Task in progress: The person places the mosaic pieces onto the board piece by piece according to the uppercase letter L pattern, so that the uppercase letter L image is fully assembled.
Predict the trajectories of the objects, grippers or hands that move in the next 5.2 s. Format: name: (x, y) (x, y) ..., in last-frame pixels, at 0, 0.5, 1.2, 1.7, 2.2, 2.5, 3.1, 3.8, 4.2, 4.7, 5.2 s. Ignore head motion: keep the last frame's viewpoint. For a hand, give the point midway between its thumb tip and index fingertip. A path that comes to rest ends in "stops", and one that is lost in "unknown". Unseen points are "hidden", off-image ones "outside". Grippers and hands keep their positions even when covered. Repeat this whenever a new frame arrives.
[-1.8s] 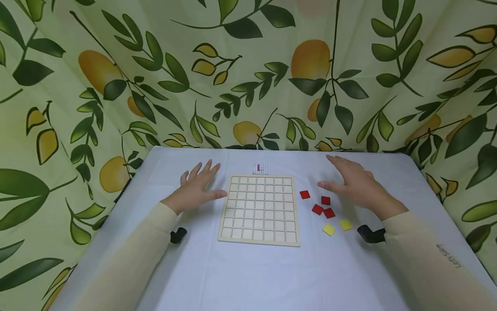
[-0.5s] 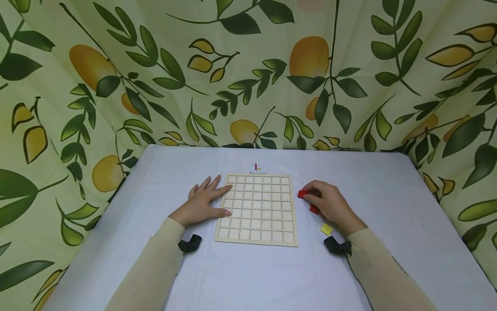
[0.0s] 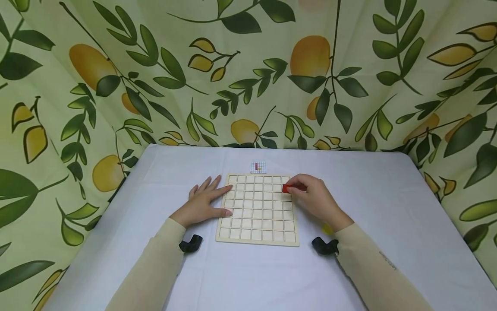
red square tile: (286, 188) (258, 186) (249, 186) stops
red square tile: (324, 200) (324, 200) (324, 200) (324, 200) (324, 200) (324, 200) (324, 200) (323, 199) (325, 198) (325, 193) (312, 194)
right hand: (289, 189) (260, 186) (252, 184) (255, 170) (276, 161) (296, 165) (331, 172) (324, 197) (324, 199) (322, 195) (312, 197)

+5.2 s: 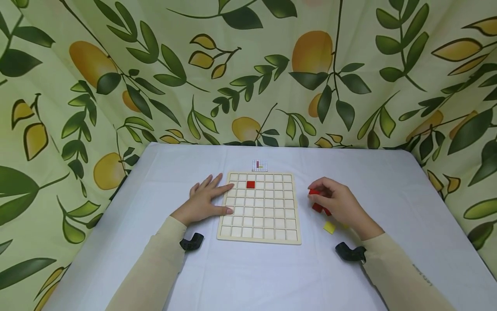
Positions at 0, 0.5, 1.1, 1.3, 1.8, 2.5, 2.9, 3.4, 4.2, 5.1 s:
red square tile: (314, 192) (288, 205) (259, 196) (253, 194) stops
right hand: (314, 195) (288, 207) (260, 196) (254, 194) (252, 191) (253, 181) (263, 168) (287, 166) (325, 174) (321, 209)

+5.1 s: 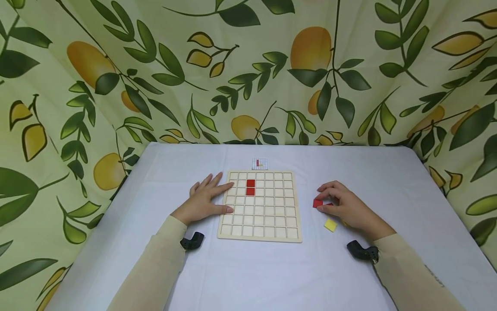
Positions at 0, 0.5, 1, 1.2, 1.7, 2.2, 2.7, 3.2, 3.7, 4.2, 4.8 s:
red square tile: (318, 203) (319, 202) (317, 198) (310, 200) (293, 206) (267, 204) (251, 202) stops
right hand: (321, 207) (322, 203) (320, 199) (315, 202) (295, 208) (269, 205) (252, 202) (251, 199) (251, 189) (271, 177) (314, 177)

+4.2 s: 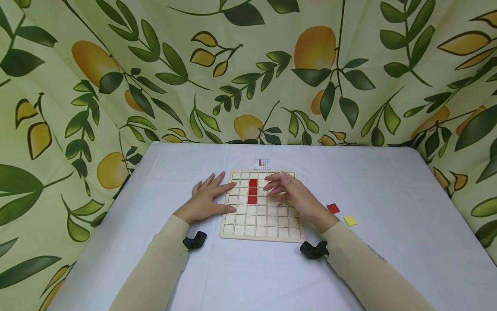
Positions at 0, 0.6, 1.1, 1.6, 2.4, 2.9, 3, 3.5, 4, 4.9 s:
red square tile: (333, 208) (333, 208) (333, 208) (332, 208) (332, 203) (318, 205) (314, 206) (282, 214) (257, 213) (252, 210)
right hand: (274, 177) (317, 177) (342, 178) (333, 203) (334, 205) (322, 206) (318, 208) (286, 217) (259, 213) (253, 205)

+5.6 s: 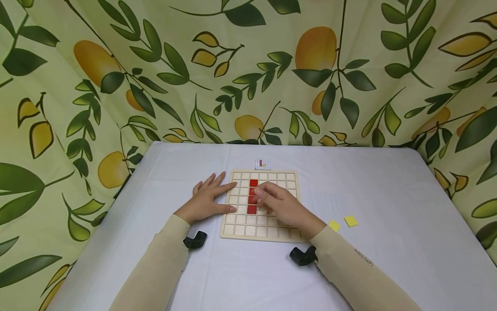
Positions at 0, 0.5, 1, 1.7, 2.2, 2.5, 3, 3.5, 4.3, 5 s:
yellow square tile: (334, 225) (334, 225) (334, 225) (332, 224) (335, 222) (334, 217) (323, 210) (307, 214) (271, 214) (262, 210)
right hand: (257, 194) (283, 181) (319, 183) (330, 219) (336, 227) (334, 222) (324, 214) (309, 215) (273, 214) (263, 203)

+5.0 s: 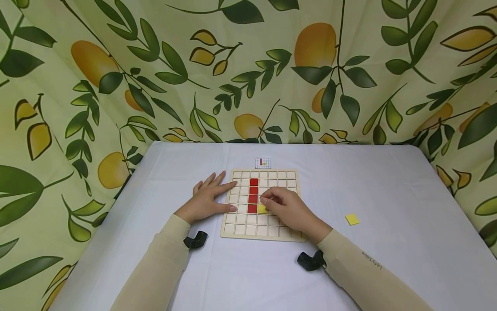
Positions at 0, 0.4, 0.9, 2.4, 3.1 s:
yellow square tile: (352, 219) (352, 219) hidden (351, 215) (328, 216)
right hand: (263, 202) (276, 184) (308, 180) (353, 218) (333, 215)

